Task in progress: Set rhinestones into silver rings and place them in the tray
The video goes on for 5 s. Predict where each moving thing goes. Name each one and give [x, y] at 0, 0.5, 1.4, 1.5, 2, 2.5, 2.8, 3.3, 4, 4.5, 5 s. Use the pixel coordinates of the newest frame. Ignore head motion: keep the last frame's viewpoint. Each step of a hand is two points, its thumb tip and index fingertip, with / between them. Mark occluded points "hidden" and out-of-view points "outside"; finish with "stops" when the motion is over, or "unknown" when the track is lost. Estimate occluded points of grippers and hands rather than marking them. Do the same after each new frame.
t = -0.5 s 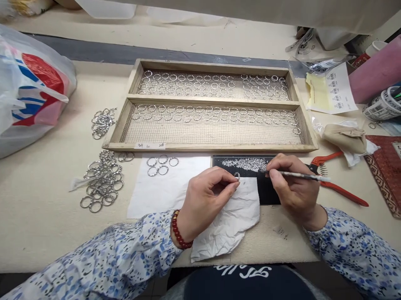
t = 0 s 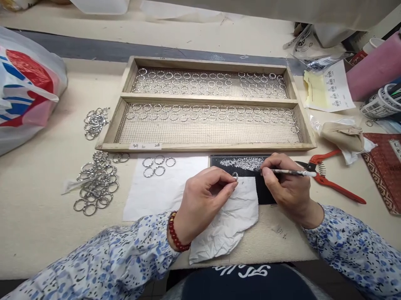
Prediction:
white rhinestone picker pen: [283, 172] [287, 187] [286, 187] [286, 187] [286, 187] [286, 187] [290, 186] [289, 182] [287, 182] [287, 182] [287, 171]
right hand: [265, 169]/[263, 172] [264, 186]/[261, 185] [262, 187]/[258, 185] [262, 187]/[258, 185] [262, 188]/[257, 186] [261, 187]/[257, 186] [265, 184]/[263, 186] [268, 180]/[264, 182] [265, 180]/[263, 181] [265, 180]/[263, 181] [268, 169]/[266, 173]

